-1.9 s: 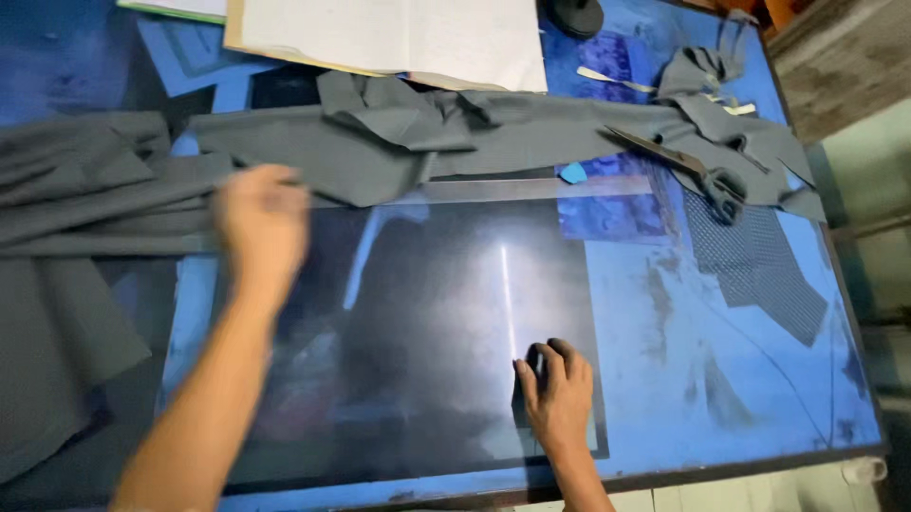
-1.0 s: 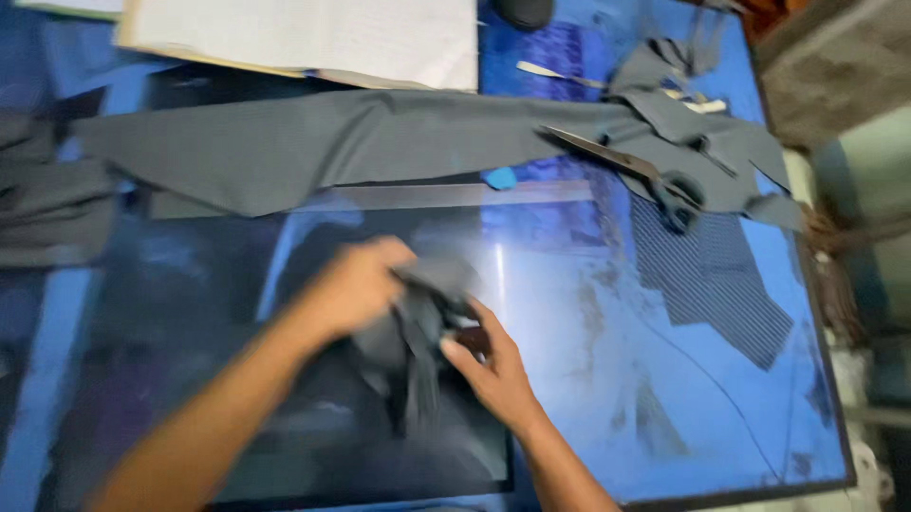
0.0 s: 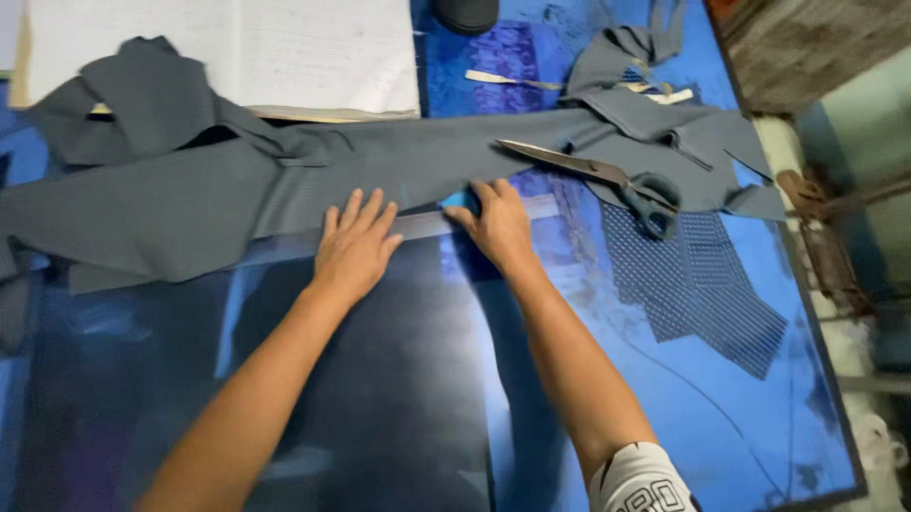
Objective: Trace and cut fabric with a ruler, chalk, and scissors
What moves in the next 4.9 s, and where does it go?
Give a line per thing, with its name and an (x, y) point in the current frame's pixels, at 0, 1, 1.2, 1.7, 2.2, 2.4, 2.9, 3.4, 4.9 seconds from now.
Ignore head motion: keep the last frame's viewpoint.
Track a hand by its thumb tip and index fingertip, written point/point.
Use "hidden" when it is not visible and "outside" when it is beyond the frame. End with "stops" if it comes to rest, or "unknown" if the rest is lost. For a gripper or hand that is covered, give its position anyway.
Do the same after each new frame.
long gray fabric piece: (335, 174) (358, 234) (356, 229) (322, 299) (271, 381) (253, 411) (273, 484) (278, 499) (307, 450)
large tailor's scissors: (612, 176) (612, 176) (608, 180) (573, 269) (650, 368) (651, 379) (659, 421) (659, 421) (660, 406)
blue tailor's chalk: (457, 203) (399, 97) stops
long clear ruler: (306, 245) (300, 278) (238, 421) (238, 421) (238, 421) (238, 421) (238, 421) (341, 261) (362, 220)
left hand: (400, 237)/(393, 206) (376, 298)/(375, 268) (374, 267)/(373, 252) (236, 312)/(238, 299) unknown
right hand: (451, 210)/(473, 188) (520, 133)/(524, 135) (593, 198)/(620, 177) (564, 285)/(596, 282) (634, 376)/(660, 391) (636, 379)/(662, 395) (523, 341)/(547, 310) (418, 261)/(410, 243) (640, 464)/(667, 420)

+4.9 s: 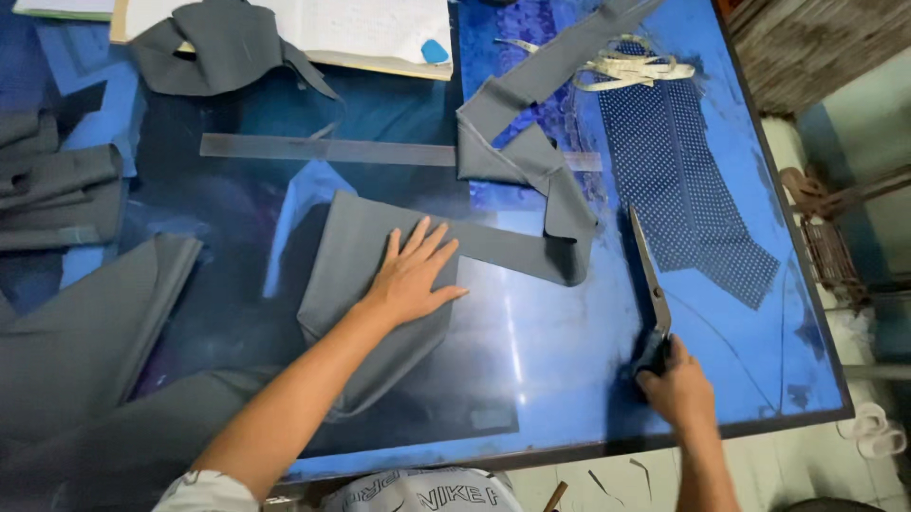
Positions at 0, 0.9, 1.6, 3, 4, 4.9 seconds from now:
long gray fabric piece: (356, 334) (349, 334) (361, 298) (340, 289) stops
gray fabric offcut strip: hidden (529, 166) (529, 166) (493, 318) (163, 511) outside
large tailor's scissors: (660, 316) (439, 339) (625, 362) (691, 326) hidden (681, 292)
left hand: (463, 294)/(455, 248) (444, 280)/(445, 282) (507, 287)/(500, 222) (406, 328)/(426, 291) outside outside
right hand: (642, 377)/(667, 342) (430, 389)/(434, 398) (597, 396)/(596, 405) (580, 273)/(570, 270) (393, 346)/(358, 322) (635, 314)/(678, 298)

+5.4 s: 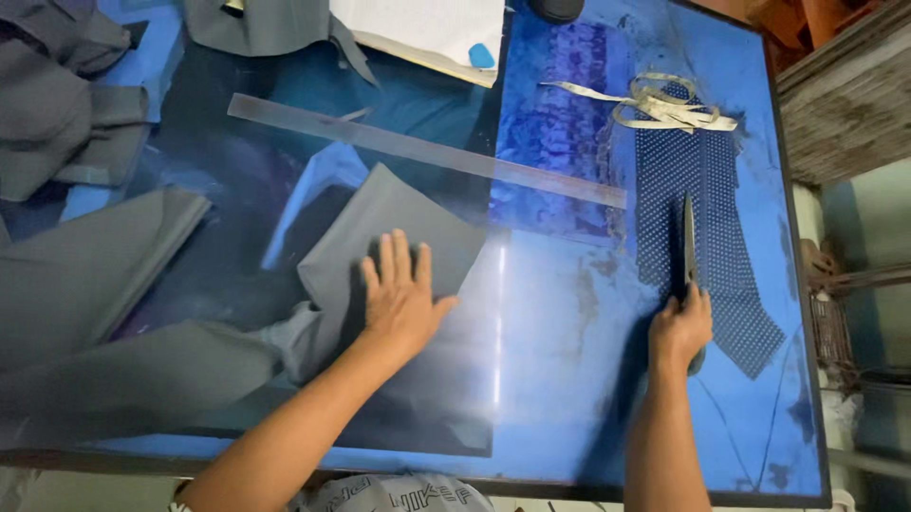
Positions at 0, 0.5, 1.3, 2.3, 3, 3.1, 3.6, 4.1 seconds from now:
long gray fabric piece: (320, 313) (396, 313) (405, 315) (373, 288) (336, 273) (335, 272) (357, 268) hidden
large tailor's scissors: (690, 282) (701, 258) stops
long clear ruler: (430, 152) (435, 149) (449, 133) stops
left hand: (454, 301)/(422, 249) (538, 403)/(544, 350) (231, 263)/(219, 258) (420, 349)/(418, 293) (386, 304)/(381, 260) (385, 302)/(379, 257) (254, 242)/(260, 238) outside
right hand: (673, 294)/(693, 277) (552, 208)/(553, 184) (468, 358)/(491, 308) (493, 323)/(529, 285) (513, 318)/(549, 288) (530, 316)/(569, 295) (407, 318)/(442, 272) unknown

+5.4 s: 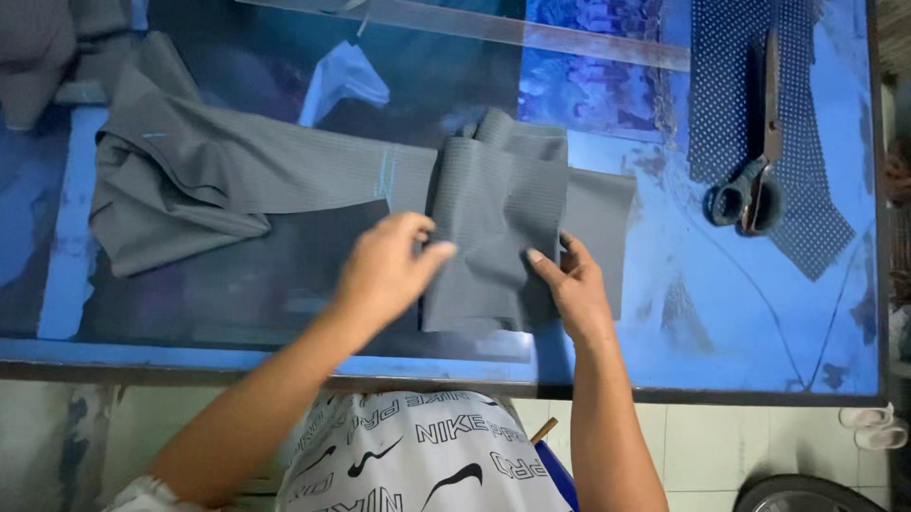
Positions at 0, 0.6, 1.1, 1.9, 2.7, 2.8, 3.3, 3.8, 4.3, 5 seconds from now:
chalk-marked gray trouser panel: (495, 228) (481, 214) (473, 221) (494, 218) (372, 176) (392, 171) (446, 157) (416, 174) stops
left hand: (445, 245)/(428, 223) (477, 232)/(474, 235) (475, 229)/(467, 235) (398, 225)/(389, 229) unknown
right hand: (529, 254)/(547, 228) (477, 272)/(498, 230) (501, 246)/(497, 242) (476, 239)/(492, 237) (657, 210)/(659, 219) (632, 236)/(634, 238) (703, 67)/(715, 80) (600, 234)/(614, 238) (616, 231)/(644, 244) (607, 238)/(627, 262)

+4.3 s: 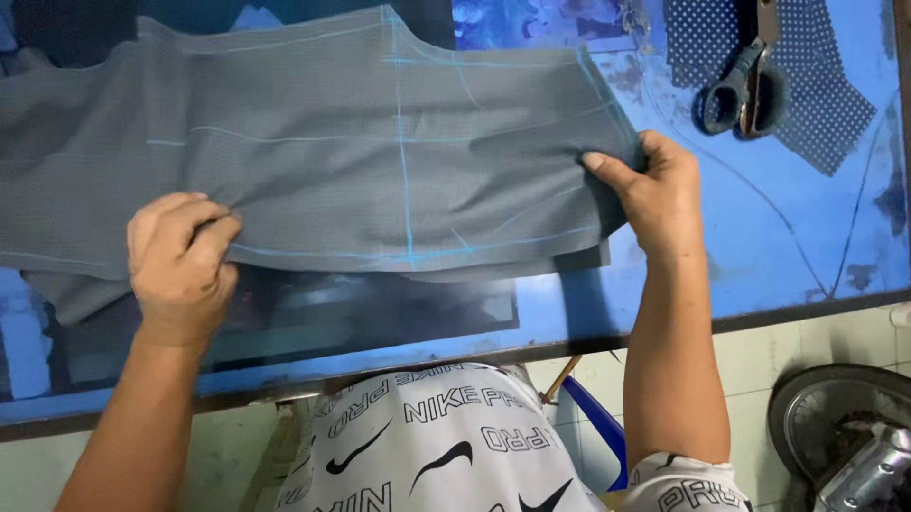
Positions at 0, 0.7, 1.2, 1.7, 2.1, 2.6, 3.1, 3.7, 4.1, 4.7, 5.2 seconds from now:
chalk-marked gray trouser panel: (342, 149) (344, 147) (360, 142) (359, 147) (361, 143) (345, 149) (335, 148) (340, 144) (343, 128) stops
left hand: (214, 240)/(243, 222) (241, 246)/(264, 227) (243, 249)/(264, 231) (248, 255)/(270, 234) (240, 259)/(262, 237) (336, 228)/(349, 189) (393, 191)/(368, 116) (223, 67)/(204, 69) (190, 23)/(170, 30) (206, 27)/(192, 34) (454, 185)/(445, 111)
right hand: (582, 162)/(614, 171) (576, 171)/(603, 194) (591, 171)/(623, 185) (576, 210)/(637, 219) (588, 212)/(646, 225) (575, 184)/(601, 199) (581, 184)/(602, 193) (574, 170)/(609, 192) (573, 162)/(597, 181) (575, 149)/(604, 184) (574, 150)/(593, 172)

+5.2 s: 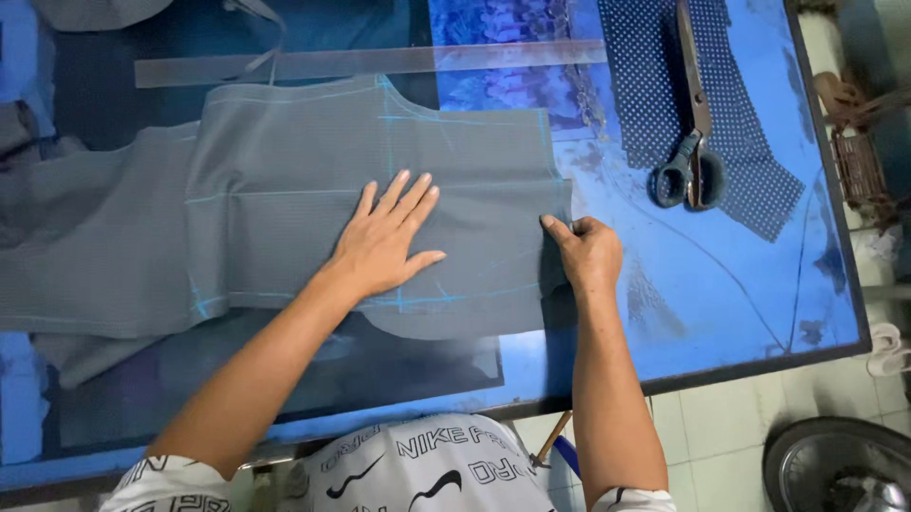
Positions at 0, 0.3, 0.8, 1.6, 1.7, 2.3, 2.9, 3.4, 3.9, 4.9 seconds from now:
chalk-marked gray trouser panel: (342, 199) (329, 203) (334, 201) (344, 202) (341, 200) (347, 193) (351, 199) (387, 201) (438, 202) (338, 200)
left hand: (442, 254)/(434, 191) (436, 255)/(415, 192) (333, 238)/(305, 188) (499, 246)/(505, 194) (495, 247)/(504, 195) (456, 248)/(457, 195) (523, 293)/(521, 286) (572, 327)/(561, 318) (568, 315)/(566, 310) (381, 226)/(344, 177)
right hand: (548, 221)/(566, 240) (546, 227)/(566, 242) (544, 232)/(565, 237) (545, 217)/(555, 205) (506, 219)/(517, 190) (477, 216)/(516, 178) (571, 315)/(588, 317) (605, 313)/(615, 311) (596, 322)/(595, 314) (490, 224)/(511, 181)

